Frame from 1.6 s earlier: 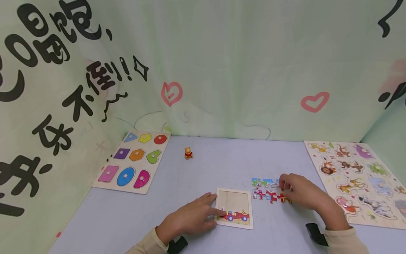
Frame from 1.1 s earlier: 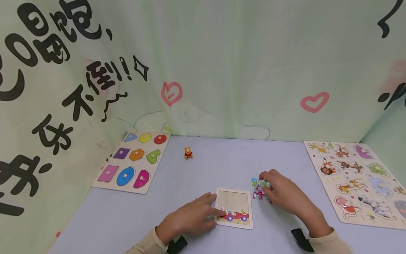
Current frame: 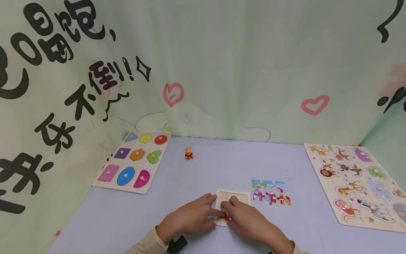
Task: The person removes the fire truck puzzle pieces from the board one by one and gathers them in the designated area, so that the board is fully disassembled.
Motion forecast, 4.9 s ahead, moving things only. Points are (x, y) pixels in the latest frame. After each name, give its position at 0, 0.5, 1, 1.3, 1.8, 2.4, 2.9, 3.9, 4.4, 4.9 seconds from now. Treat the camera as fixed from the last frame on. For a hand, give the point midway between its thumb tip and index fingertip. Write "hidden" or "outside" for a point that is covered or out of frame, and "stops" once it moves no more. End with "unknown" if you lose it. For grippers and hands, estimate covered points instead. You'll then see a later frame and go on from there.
red fire truck front corner puzzle piece: (223, 218) (223, 217) (223, 215) (232, 208) (246, 209) (247, 208) (251, 208) (257, 210) stops
right hand: (229, 214) (229, 213) (227, 212) (236, 205) (250, 205) (250, 204) (255, 202) (259, 204) stops

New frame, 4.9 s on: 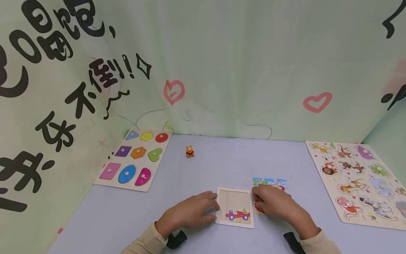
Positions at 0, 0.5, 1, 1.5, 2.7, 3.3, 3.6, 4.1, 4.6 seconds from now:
right hand: (260, 202) (234, 210) (233, 215) stops

